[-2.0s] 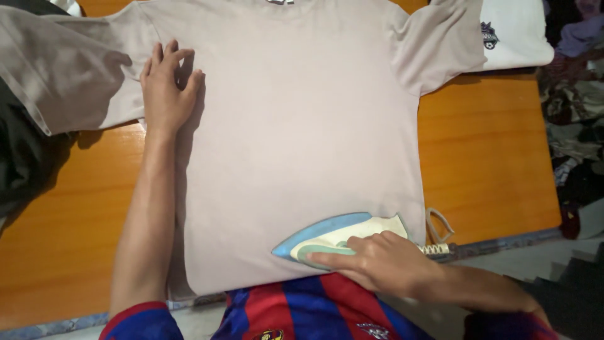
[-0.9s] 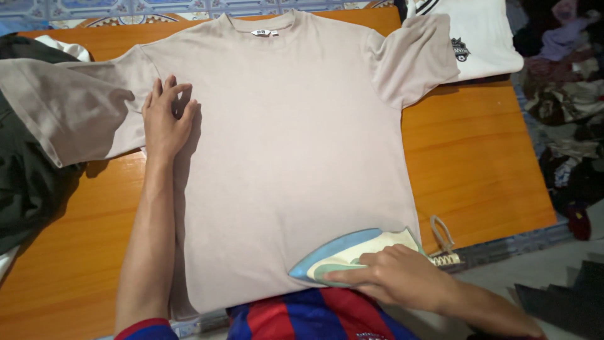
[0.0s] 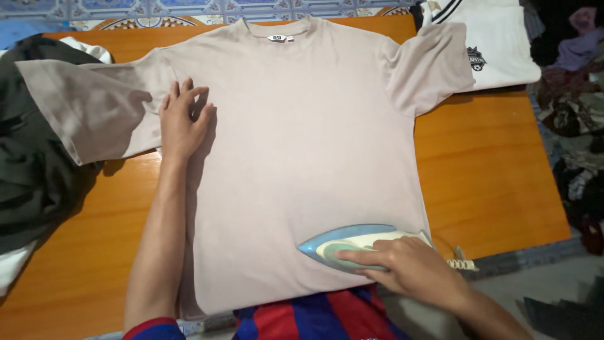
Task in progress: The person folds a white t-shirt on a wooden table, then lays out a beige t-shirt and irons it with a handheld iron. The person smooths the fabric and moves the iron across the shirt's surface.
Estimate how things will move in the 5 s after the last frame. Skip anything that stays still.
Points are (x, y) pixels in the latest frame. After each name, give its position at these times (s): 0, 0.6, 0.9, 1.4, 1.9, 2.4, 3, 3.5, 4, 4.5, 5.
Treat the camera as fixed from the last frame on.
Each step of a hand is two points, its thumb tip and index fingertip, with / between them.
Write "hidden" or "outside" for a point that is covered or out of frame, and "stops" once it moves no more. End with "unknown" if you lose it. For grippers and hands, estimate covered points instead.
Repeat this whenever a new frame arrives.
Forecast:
blue and cream clothes iron: (363, 250) (378, 210) (356, 250) (377, 229) (362, 252) (383, 230) (368, 247) (385, 232) (356, 253) (385, 232) (363, 255)
right hand: (363, 272)/(337, 255) (374, 212)/(362, 187) (351, 275)/(327, 256) (378, 240)/(370, 207) (355, 273)/(337, 245) (387, 235)/(381, 205) (366, 263)/(352, 232) (389, 239)/(384, 206) (351, 270)/(336, 238) (391, 238)/(384, 203) (358, 273)/(344, 242)

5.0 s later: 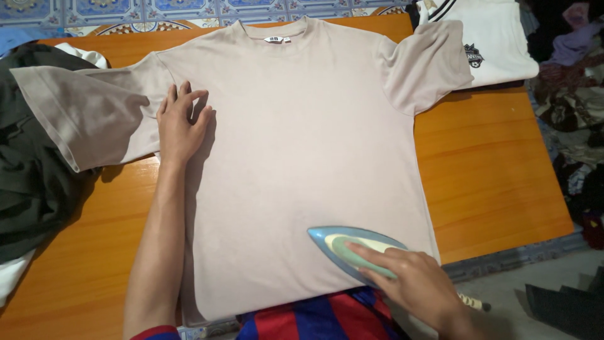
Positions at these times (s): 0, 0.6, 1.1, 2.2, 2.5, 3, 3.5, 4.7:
blue and cream clothes iron: (366, 256) (389, 240) (390, 229) (383, 173) (417, 158) (353, 133) (355, 83) (341, 91)
left hand: (208, 110)/(206, 95) (207, 110)/(205, 94) (209, 110)/(206, 94) (227, 88)/(216, 65) (231, 87)/(217, 64) (232, 91)/(217, 66) (228, 87)/(219, 70) (231, 87)/(214, 64)
right hand: (361, 274)/(346, 243) (392, 249)/(390, 215) (393, 233)/(391, 205) (381, 164)/(382, 140) (420, 147)/(423, 118) (353, 122)/(347, 95) (354, 58)/(354, 34) (334, 71)/(331, 45)

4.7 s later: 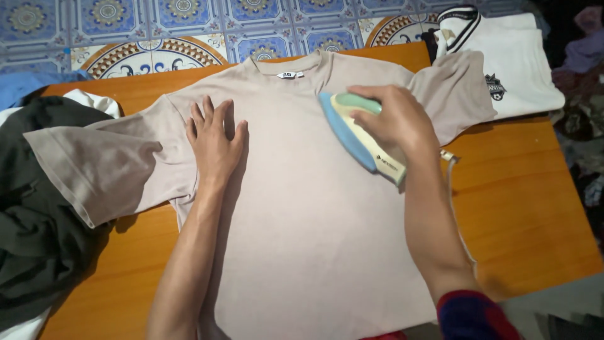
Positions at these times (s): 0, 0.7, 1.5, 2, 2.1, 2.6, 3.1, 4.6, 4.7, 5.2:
blue and cream clothes iron: (361, 135) (358, 135) (360, 134) (366, 125) (365, 124) (318, 164) (321, 154) (312, 170) (300, 187) (319, 159)
left hand: (245, 124)/(229, 102) (244, 126)/(229, 103) (242, 127)/(229, 105) (242, 128)/(229, 106) (241, 128)/(229, 106) (239, 129)/(227, 106) (242, 131)/(225, 105) (239, 127)/(225, 104) (235, 125)/(224, 103) (224, 119)/(228, 108)
right hand: (354, 116)/(350, 89) (353, 119)/(347, 92) (357, 115)/(353, 84) (364, 103)/(366, 72) (363, 102)/(363, 73) (309, 152)/(300, 123) (315, 137)/(309, 110) (304, 163)/(288, 138) (290, 188)/(271, 162) (314, 148)/(304, 121)

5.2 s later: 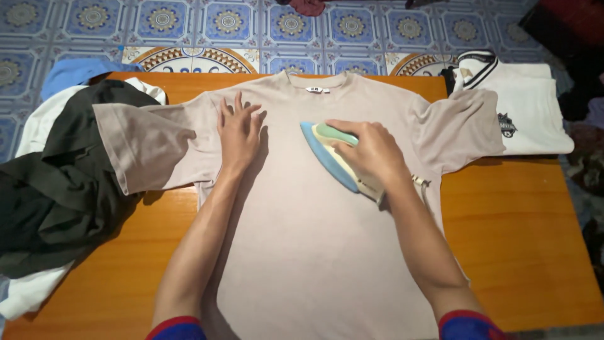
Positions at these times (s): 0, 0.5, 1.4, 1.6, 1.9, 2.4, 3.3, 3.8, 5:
blue and cream clothes iron: (340, 158) (335, 169) (316, 161) (309, 147) (294, 127) (284, 127) (282, 124) (297, 144) (338, 170)
left hand: (257, 117)/(261, 107) (256, 126)/(251, 112) (248, 139)/(238, 122) (248, 140)/(239, 122) (246, 139)/(239, 121) (243, 137)/(228, 117) (237, 137)/(229, 116) (233, 139)/(229, 117) (243, 138)/(229, 117)
right hand: (336, 147)/(329, 123) (333, 163)/(320, 139) (314, 150)/(307, 129) (304, 132)/(297, 110) (286, 109)/(280, 89) (273, 108)/(269, 85) (272, 104)/(265, 85) (288, 127)/(283, 107) (334, 159)/(323, 139)

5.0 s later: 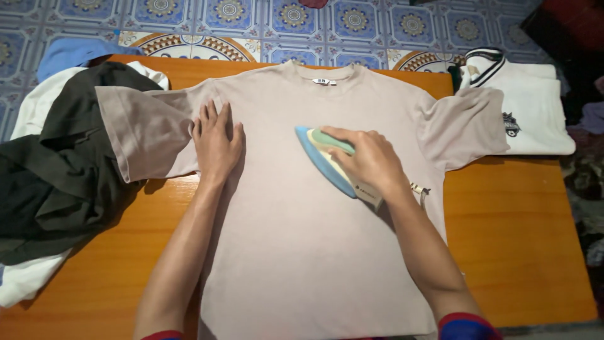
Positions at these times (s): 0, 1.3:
blue and cream clothes iron: (336, 162) (310, 190)
left hand: (240, 126)/(227, 104) (259, 138)/(236, 107)
right hand: (333, 151)/(323, 130) (305, 190)/(288, 170)

